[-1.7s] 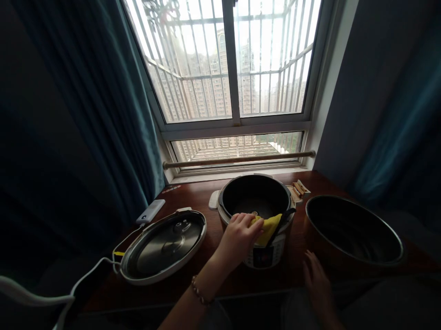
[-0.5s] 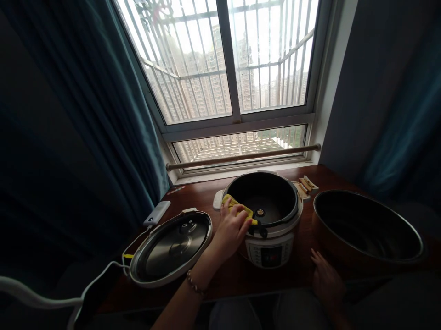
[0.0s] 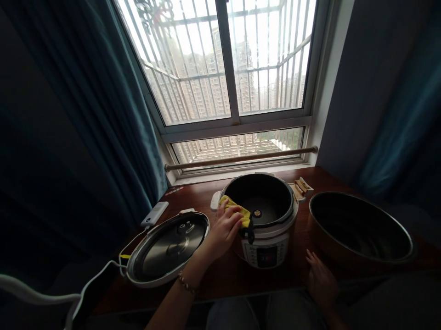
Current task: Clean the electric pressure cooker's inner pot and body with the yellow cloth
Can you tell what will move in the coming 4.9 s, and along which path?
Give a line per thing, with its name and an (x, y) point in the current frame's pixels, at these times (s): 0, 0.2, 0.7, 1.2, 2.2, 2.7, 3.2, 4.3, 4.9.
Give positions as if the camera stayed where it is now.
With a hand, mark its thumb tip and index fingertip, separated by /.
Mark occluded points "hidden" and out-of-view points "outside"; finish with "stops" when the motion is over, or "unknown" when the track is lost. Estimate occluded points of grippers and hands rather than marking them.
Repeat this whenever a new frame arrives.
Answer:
yellow cloth with dark trim: (238, 214) (237, 213) (229, 197) (238, 216) (240, 200) (250, 177) (243, 189) (246, 185) (234, 198)
left hand: (241, 221)/(246, 220) (237, 221)/(245, 218) (220, 207)/(226, 194) (256, 229)/(252, 219) (235, 194)/(238, 195) (246, 161)/(250, 160) (233, 169)/(236, 170) (237, 176)/(242, 178) (227, 191)/(226, 191)
right hand: (311, 270)/(305, 258) (311, 270)/(304, 258) (281, 231)/(274, 217) (270, 223)/(266, 226) stops

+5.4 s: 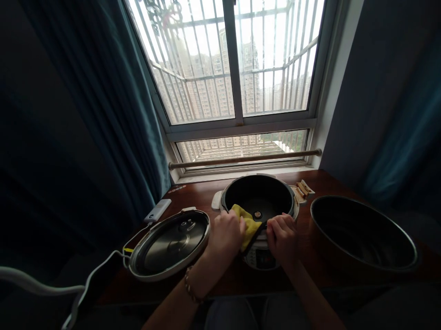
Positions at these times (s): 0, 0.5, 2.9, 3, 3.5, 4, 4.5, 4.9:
yellow cloth with dark trim: (247, 225) (254, 229) hidden (272, 188) (280, 203) (264, 213) (238, 210) (238, 214)
left hand: (241, 217)/(236, 220) (250, 231)/(249, 220) (254, 228)/(259, 225) (254, 228)/(259, 225) (254, 229)/(260, 225) (253, 228)/(259, 220) (247, 229)/(250, 212) (237, 224)/(244, 218)
right hand: (270, 226)/(267, 229) (269, 222)/(263, 210) unknown

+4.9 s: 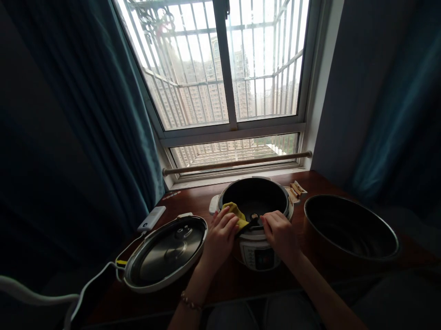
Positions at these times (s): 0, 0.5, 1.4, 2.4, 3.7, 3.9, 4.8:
yellow cloth with dark trim: (236, 216) (235, 189) (238, 188) (249, 239) (281, 210) (273, 197) (271, 201)
left hand: (236, 226)/(242, 220) (226, 194)/(231, 191) (228, 191)/(234, 187) (235, 225)/(241, 213) (252, 236)/(257, 225) stops
right hand: (264, 217)/(263, 226) (263, 220)/(266, 230) (264, 221)/(266, 230) (264, 219)/(262, 224) (282, 204)/(282, 207) (278, 195)/(274, 197) (276, 200)/(275, 201)

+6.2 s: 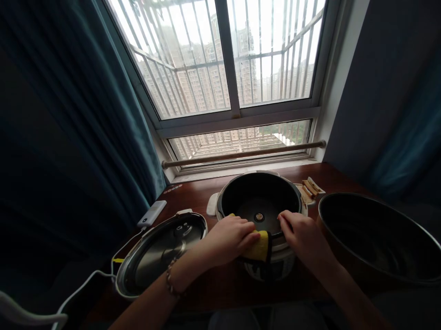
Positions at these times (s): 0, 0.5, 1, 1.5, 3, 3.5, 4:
yellow cloth with dark trim: (257, 246) (240, 219) (263, 189) hidden hidden (266, 205) hidden
left hand: (259, 234)/(250, 241) (236, 220)/(235, 219) (252, 192)/(255, 197) (250, 232)/(246, 231) (269, 251)/(266, 234) stops

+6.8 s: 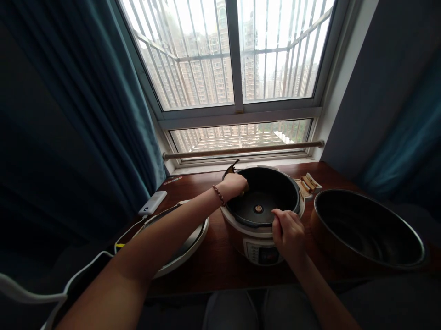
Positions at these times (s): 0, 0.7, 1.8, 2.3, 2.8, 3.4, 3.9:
yellow cloth with dark trim: (234, 178) (238, 197) (274, 212) (267, 153) (270, 171) (276, 211) (308, 230)
left hand: (241, 190)/(241, 191) (242, 211)/(244, 215) (249, 225)/(250, 214) (247, 223)/(251, 219) stops
right hand: (277, 219)/(271, 213) (277, 220)/(271, 213) (271, 215)/(282, 214) (269, 167)/(271, 171) unknown

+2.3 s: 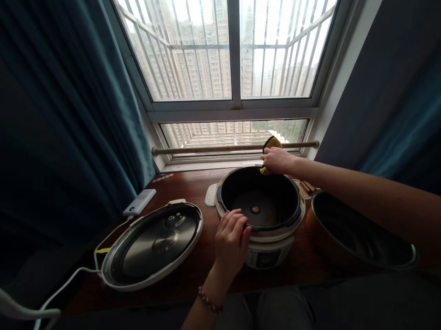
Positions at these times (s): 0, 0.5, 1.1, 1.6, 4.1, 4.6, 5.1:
yellow cloth with dark trim: (271, 152) (277, 173) (290, 219) (315, 235) (314, 262) stops
copper-colored inner pot with black lining: (360, 234) (360, 234) (360, 234) (360, 234) (354, 148) (270, 172) (262, 184)
left hand: (247, 228)/(251, 223) (247, 228)/(251, 223) (248, 228)/(252, 223) (249, 229)/(252, 223) (233, 197)/(271, 140) (165, 186)/(214, 157) (175, 196)/(212, 170)

